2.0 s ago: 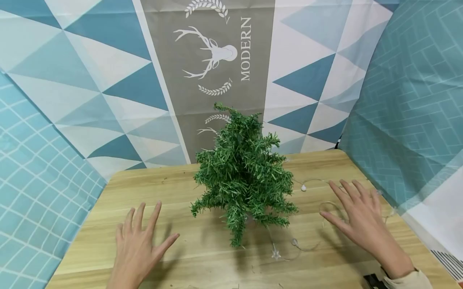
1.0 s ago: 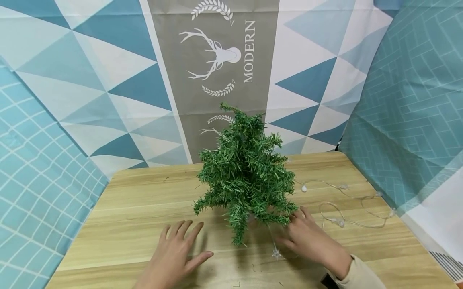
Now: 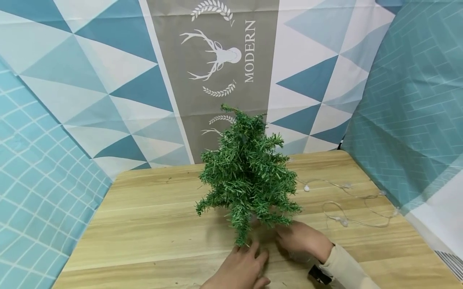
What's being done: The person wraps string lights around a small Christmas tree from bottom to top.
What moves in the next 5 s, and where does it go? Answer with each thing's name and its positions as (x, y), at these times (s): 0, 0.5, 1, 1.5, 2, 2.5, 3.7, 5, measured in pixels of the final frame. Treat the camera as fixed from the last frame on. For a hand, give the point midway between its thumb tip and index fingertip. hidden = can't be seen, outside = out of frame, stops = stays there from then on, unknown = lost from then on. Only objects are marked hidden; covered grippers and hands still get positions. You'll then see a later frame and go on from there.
string lights with star and ball bulbs: (339, 214) (341, 217) (340, 218) (341, 219) (315, 234) (327, 225) (314, 251) (336, 201)
left hand: (265, 272) (277, 257) (275, 246) (270, 247) (267, 245) (272, 242) (275, 256) (264, 229)
right hand: (272, 236) (277, 249) (275, 247) (280, 247) (307, 242) (313, 232) (298, 262) (344, 199)

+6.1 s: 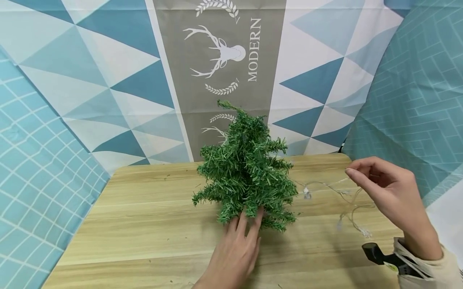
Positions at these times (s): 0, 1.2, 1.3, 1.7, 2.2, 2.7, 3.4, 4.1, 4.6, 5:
string lights with star and ball bulbs: (341, 193) (341, 176) (338, 176) (328, 171) (314, 171) (311, 167) (300, 150) (295, 128) (281, 115) (272, 109)
left hand: (259, 226) (257, 228) (259, 229) (257, 233) (257, 246) (237, 257) (174, 209) (161, 152) (180, 110) (199, 85)
right hand: (349, 174) (348, 153) (346, 151) (333, 155) (323, 144) (309, 140) (299, 120) (289, 93) (272, 79) (251, 78)

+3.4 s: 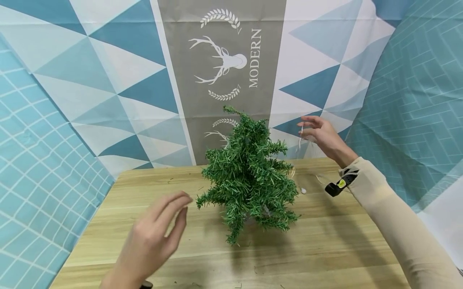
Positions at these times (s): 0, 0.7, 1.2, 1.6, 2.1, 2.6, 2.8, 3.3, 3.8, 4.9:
string lights with star and ball bulbs: (300, 153) (295, 132) (281, 119) (272, 113) (260, 108) (245, 105) (242, 106) (220, 113) (220, 121) (190, 145)
left hand: (183, 206) (168, 154) (186, 114) (203, 91) (231, 106) (209, 115) (195, 112) (183, 113) (193, 123) (171, 146)
right hand: (298, 123) (289, 98) (272, 85) (253, 84) (243, 88) (257, 93) (264, 95) (275, 113) (297, 134) (274, 151)

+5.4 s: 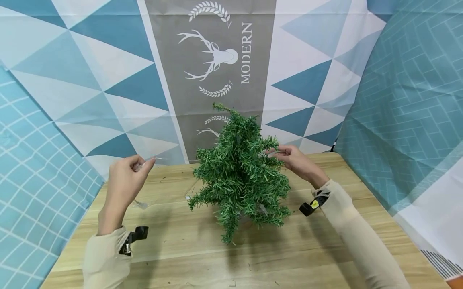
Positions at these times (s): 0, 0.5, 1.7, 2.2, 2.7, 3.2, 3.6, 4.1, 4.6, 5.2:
string lights with star and ball bulbs: (165, 165) (147, 194) (154, 217) (178, 228) (203, 222) (212, 227) (210, 232) (216, 232) (238, 225) (255, 216)
left hand: (144, 167) (132, 184) (144, 207) (186, 213) (210, 210) (210, 213) (206, 205) (210, 218) (210, 221) (219, 218)
right hand: (269, 156) (274, 162) (299, 153) (272, 185) (214, 226) (208, 225) (210, 231) (215, 229) (251, 231) (282, 223)

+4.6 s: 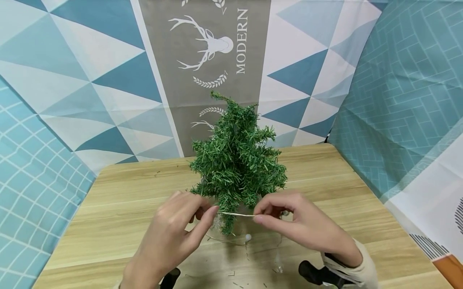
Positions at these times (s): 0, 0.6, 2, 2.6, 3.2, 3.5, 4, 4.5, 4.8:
string lights with star and ball bulbs: (239, 217) (255, 207) (312, 167) (311, 159) (302, 153) (308, 147) (307, 140) (309, 121) (304, 114)
left hand: (211, 213) (220, 211) (229, 201) (227, 203) (219, 201) (216, 200) (213, 199) (205, 195) (207, 193)
right hand: (252, 222) (283, 213) (345, 147) (342, 134) (348, 118) (355, 107) (346, 90) (343, 68) (329, 76)

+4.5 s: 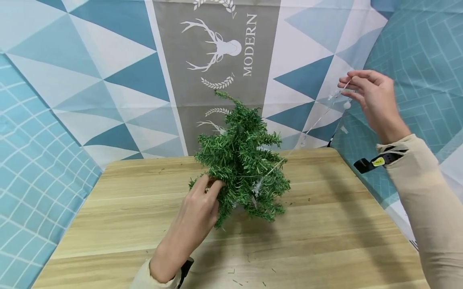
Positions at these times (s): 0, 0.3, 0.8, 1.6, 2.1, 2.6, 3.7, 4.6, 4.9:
string lights with star and ball bulbs: (315, 124) (309, 118) (304, 126) (274, 115) (244, 101) (236, 101) (227, 108) (199, 129) (190, 132)
left hand: (211, 193) (213, 191) (188, 178) (188, 121) (218, 106) (224, 114) (192, 101) (168, 123) (159, 128)
right hand: (349, 74) (334, 81) (310, 82) (267, 75) (236, 71) (233, 78) (263, 115) (268, 134) (266, 134)

